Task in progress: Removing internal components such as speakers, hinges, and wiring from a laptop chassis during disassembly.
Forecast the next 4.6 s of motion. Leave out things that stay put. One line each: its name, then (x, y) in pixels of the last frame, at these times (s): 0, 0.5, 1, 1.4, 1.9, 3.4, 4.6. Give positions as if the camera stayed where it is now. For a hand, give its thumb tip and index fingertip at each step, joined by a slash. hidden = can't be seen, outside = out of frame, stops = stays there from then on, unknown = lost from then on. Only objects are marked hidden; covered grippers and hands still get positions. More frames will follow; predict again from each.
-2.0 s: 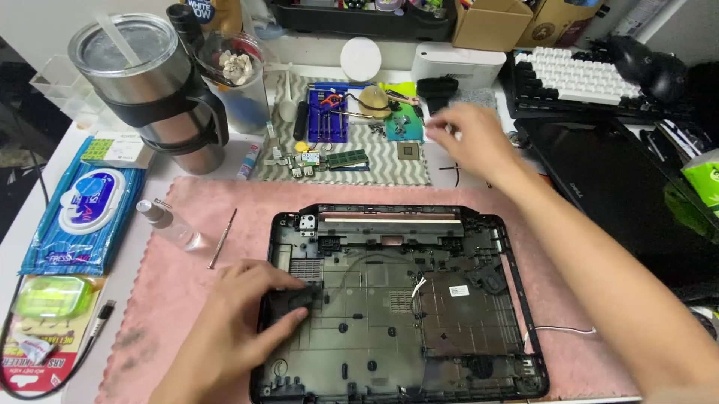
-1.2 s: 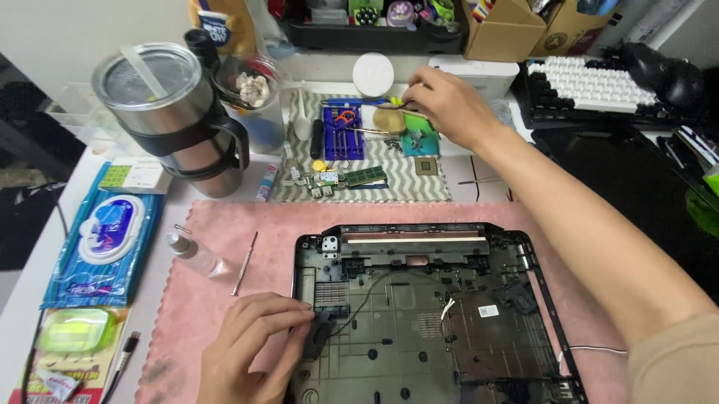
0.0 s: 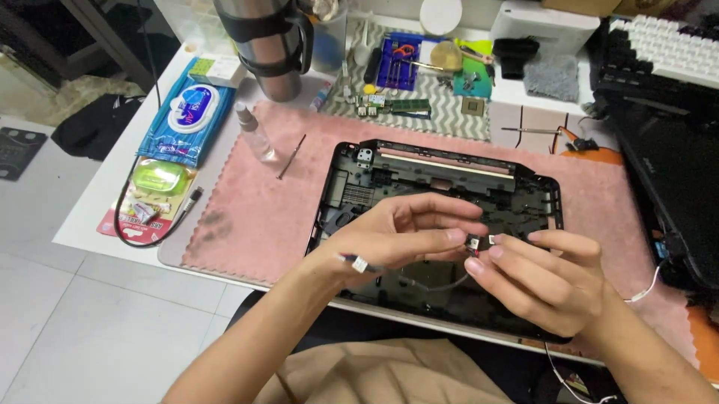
black DC power jack cable with white connector: (427, 285) (423, 293) (387, 244) (367, 229) (363, 181) (359, 160) (356, 159)
left hand: (458, 240)/(479, 214) (446, 244)/(466, 233) (409, 211)/(420, 199) (370, 184)/(373, 177) (346, 168)/(338, 160) (345, 147)/(344, 140) (349, 152)/(340, 152)
right hand: (489, 262)/(475, 265) (481, 251)/(473, 268) (430, 231)/(421, 222) (398, 202)/(379, 197) (371, 218)/(363, 197) (385, 177)/(367, 175) (380, 172)/(364, 172)

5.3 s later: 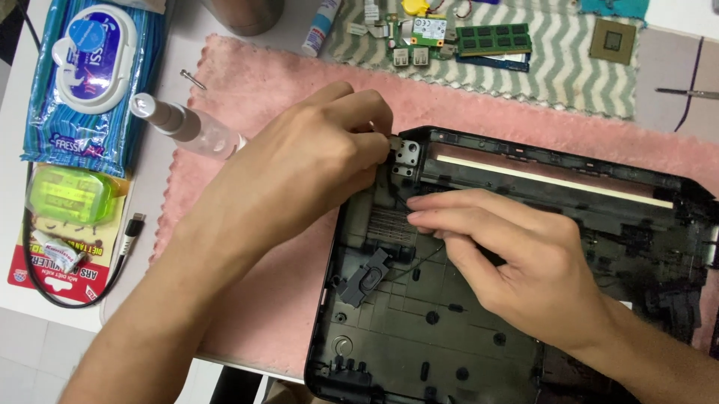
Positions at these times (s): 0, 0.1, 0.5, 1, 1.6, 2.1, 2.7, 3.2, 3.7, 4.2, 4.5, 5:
black DC power jack cable with white connector: (404, 201) (404, 200) (394, 197) (385, 157) (376, 158) (383, 161) (386, 165) (384, 191) (389, 187) (382, 171) (404, 197) (399, 196)
left hand: (378, 162)/(354, 170) (376, 162)/(356, 166) (374, 160)/(359, 161) (375, 156)/(371, 154) (360, 161)/(365, 152) (375, 160)/(369, 157) (375, 167)/(363, 158) (363, 159)/(365, 149) (370, 159)/(376, 131) (373, 156)/(376, 132) (369, 160)/(380, 134) (376, 151)/(380, 136)
right hand: (446, 224)/(413, 223) (449, 223)/(414, 222) (421, 223)/(408, 208) (428, 216)/(397, 167) (398, 219)/(371, 170) (418, 211)/(391, 171) (424, 203)/(401, 178) (391, 182)/(382, 148) (395, 173)/(373, 132) (395, 176)/(381, 137) (427, 180)/(411, 127) (419, 217)/(416, 186)

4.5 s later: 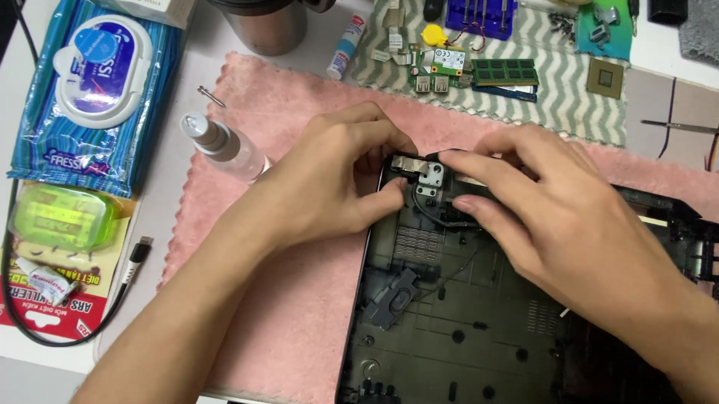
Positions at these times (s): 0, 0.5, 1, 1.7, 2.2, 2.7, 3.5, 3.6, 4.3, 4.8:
black DC power jack cable with white connector: (438, 221) (429, 220) (431, 206) (427, 200) (415, 188) (445, 182) (426, 221) (427, 222) (439, 224) (433, 217)
left hand: (401, 185)/(411, 160) (408, 176)/(411, 161) (408, 175)/(410, 162) (409, 176)/(407, 158) (401, 184)/(402, 161) (412, 195)/(404, 163) (408, 196)/(402, 161) (407, 194)/(401, 164) (427, 188)/(405, 160) (427, 190)/(407, 161)
right hand: (462, 205)/(447, 155) (448, 241)/(444, 210) (494, 219)/(449, 197) (471, 196)/(449, 188) (457, 196)/(477, 193) (487, 184)/(472, 156) (413, 255)/(425, 256) (415, 260)/(425, 258) (450, 266)/(441, 216) (436, 269)/(428, 226)

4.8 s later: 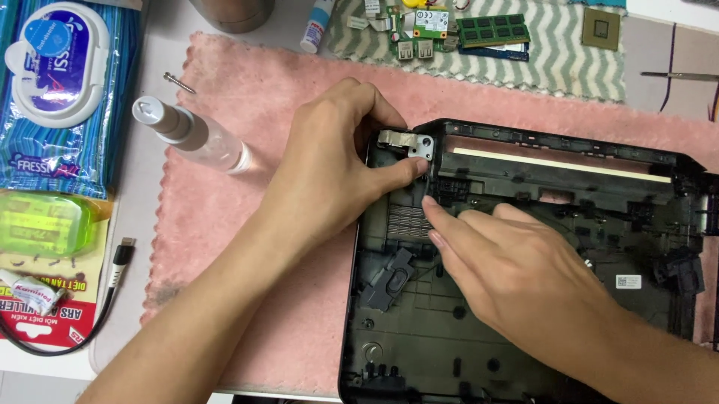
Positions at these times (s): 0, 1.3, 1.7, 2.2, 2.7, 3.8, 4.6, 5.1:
black DC power jack cable with white connector: (429, 194) (440, 202) (437, 201) (442, 201) (454, 198) (461, 206) (410, 200) (410, 200)
small black laptop speaker: (390, 279) (390, 279) (390, 279) (390, 279) (390, 279) (390, 279) (382, 286) (395, 174)
left hand: (421, 165)/(397, 136) (429, 200)/(405, 136) (429, 201)/(405, 136) (433, 207)/(406, 133) (439, 206)/(407, 136) (427, 206)/(414, 127) (368, 104)/(402, 92) (340, 120)/(385, 83)
right hand: (435, 248)/(424, 204) (457, 193)/(458, 189) (447, 203)/(464, 199) (453, 200)/(462, 197) (488, 217)/(470, 197) (562, 227)/(547, 200) (409, 301)/(388, 290) (401, 204)/(402, 182)

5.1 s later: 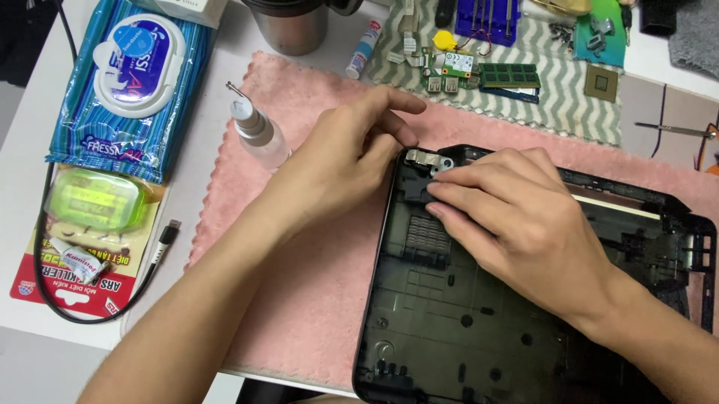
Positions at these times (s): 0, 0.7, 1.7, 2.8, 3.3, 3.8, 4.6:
left hand: (381, 136)/(421, 109) (383, 141)/(425, 109) (415, 182)/(429, 131) (410, 166)/(423, 131) (409, 165)/(421, 131) (412, 171)/(428, 128) (415, 174)/(417, 113)
right hand: (428, 211)/(431, 192) (424, 204)/(432, 178) (448, 199)/(448, 189) (432, 232)/(430, 206) (428, 245)/(450, 207) (433, 201)/(436, 179) (437, 202)/(442, 186)

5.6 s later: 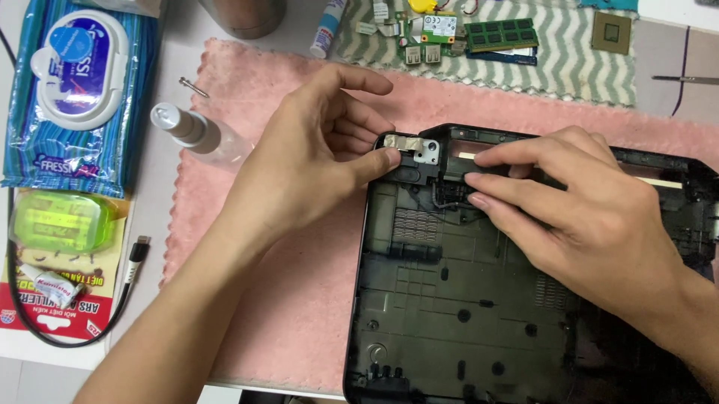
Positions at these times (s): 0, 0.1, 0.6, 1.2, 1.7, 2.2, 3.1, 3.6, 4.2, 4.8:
left hand: (398, 159)/(389, 95) (398, 160)/(390, 95) (407, 165)/(392, 96) (405, 169)/(388, 91) (396, 164)/(385, 87) (394, 161)/(384, 86) (399, 161)/(393, 89) (427, 202)/(442, 102) (431, 204)/(442, 105) (431, 202)/(440, 107)
right hand: (472, 195)/(475, 188) (471, 194)/(469, 183) (462, 202)/(436, 166) (451, 201)/(437, 168) (463, 213)/(434, 167) (446, 247)/(415, 202) (496, 245)/(498, 224) (498, 240)/(485, 216) (488, 226)/(493, 222) (529, 255)/(530, 217)

